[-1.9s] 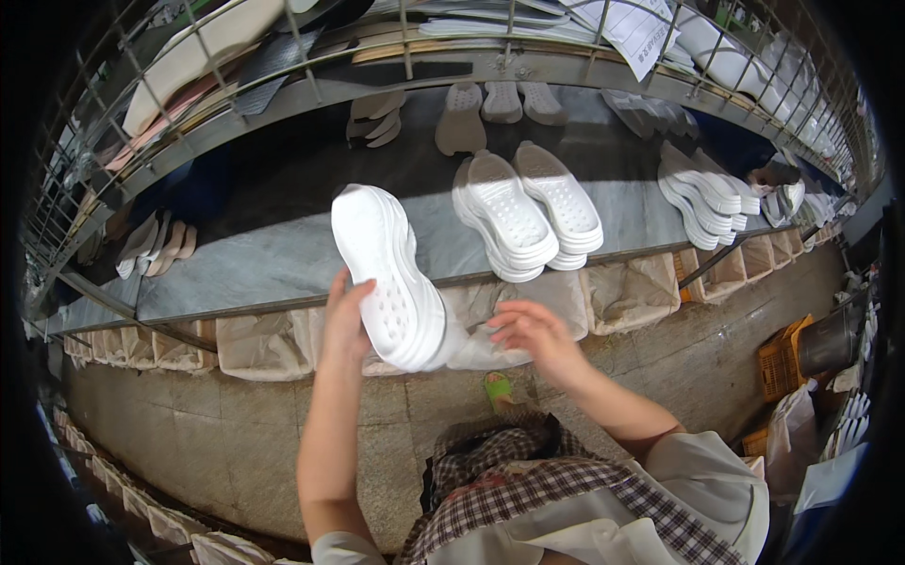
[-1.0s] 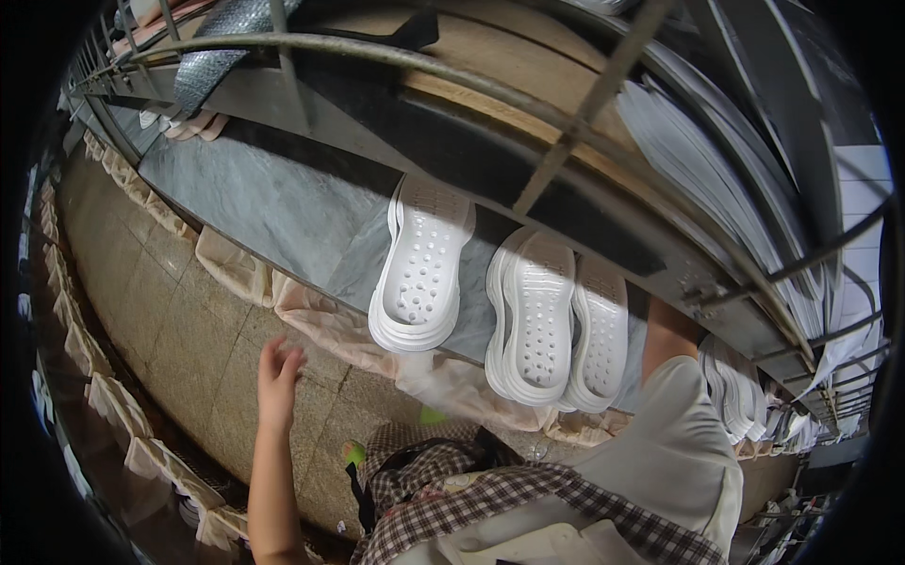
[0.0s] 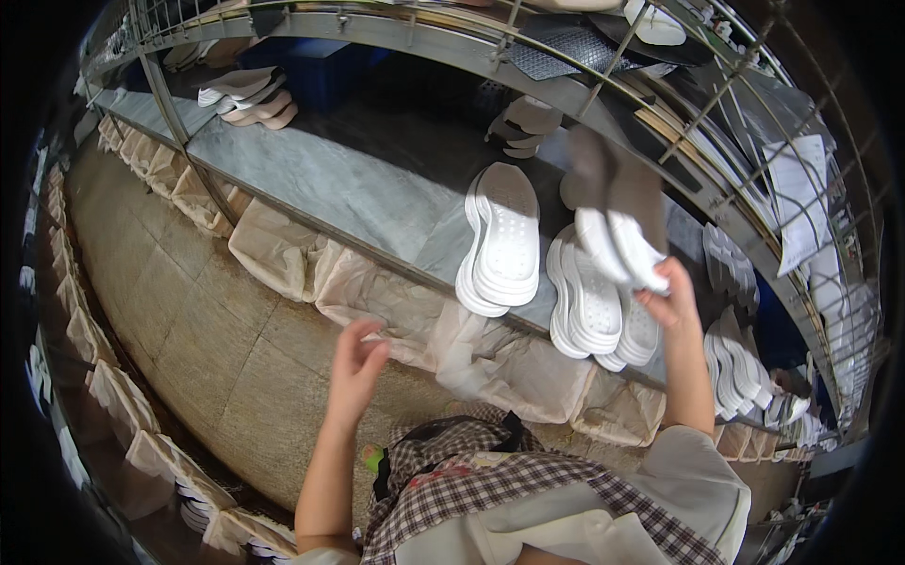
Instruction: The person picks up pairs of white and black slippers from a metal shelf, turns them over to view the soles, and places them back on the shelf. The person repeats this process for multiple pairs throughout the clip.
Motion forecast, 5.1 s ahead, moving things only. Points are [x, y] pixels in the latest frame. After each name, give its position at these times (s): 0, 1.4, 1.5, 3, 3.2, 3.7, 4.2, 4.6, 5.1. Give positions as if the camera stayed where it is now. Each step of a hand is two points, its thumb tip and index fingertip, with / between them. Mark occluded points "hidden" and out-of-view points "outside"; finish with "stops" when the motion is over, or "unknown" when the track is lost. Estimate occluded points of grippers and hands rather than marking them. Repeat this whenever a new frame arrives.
white slipper sole: [595, 205] [281, 384] [279, 383] [309, 392] [314, 378] [320, 382] [306, 405] hidden hidden
white sole with grey tread: [638, 222] [310, 359] [309, 358] [353, 369] [355, 358] [362, 359] [327, 367] [289, 399] [301, 390]
left hand: [386, 351]/[371, 322] [290, 367]/[301, 332] [291, 367]/[302, 332] [306, 362]/[329, 331] [316, 372]/[294, 319] [334, 384]/[284, 324] [314, 368]/[318, 335] [319, 374]/[349, 366] [309, 365]/[343, 364]
right hand: [657, 266]/[639, 254] [360, 377]/[339, 348] [361, 380]/[340, 349] [392, 370]/[365, 353] [409, 375]/[380, 364] [413, 417]/[387, 383] [390, 443]/[369, 398] [367, 457]/[322, 427] [361, 456]/[332, 409]

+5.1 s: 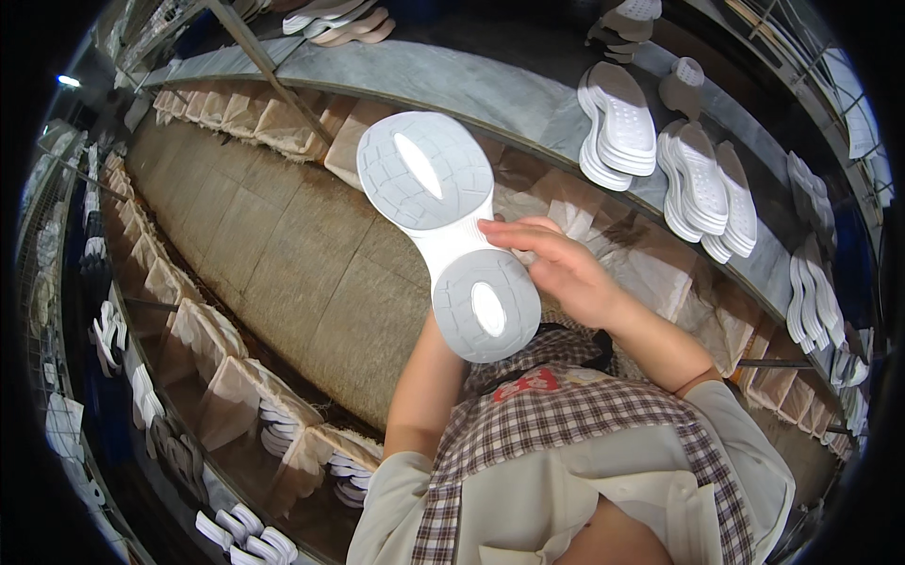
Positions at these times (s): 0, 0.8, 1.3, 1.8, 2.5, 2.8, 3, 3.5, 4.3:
white sole with grey tread: [448, 234] [477, 198] [483, 196] [533, 198] [781, 211] [747, 194] [750, 197] [760, 196] [760, 196]
white slipper sole: [683, 86] [683, 86] [683, 86] [683, 86] [683, 86] [683, 86] [683, 86] [683, 86] [703, 68]
left hand: [447, 224]/[486, 216] [454, 179]/[504, 150] [454, 184]/[505, 151] [518, 188]/[555, 164] [687, 207]/[666, 182] [684, 172]/[665, 163] [687, 173]/[674, 171] [678, 241]/[675, 220] [621, 193]/[598, 140]
right hand: [521, 286]/[490, 239] [764, 188]/[740, 178] [758, 193]/[742, 197] [725, 255]/[739, 226] [785, 243]/[783, 229] [760, 209]/[754, 199] [769, 211]/[759, 205] [748, 132]/[744, 125] [744, 94]/[739, 96]

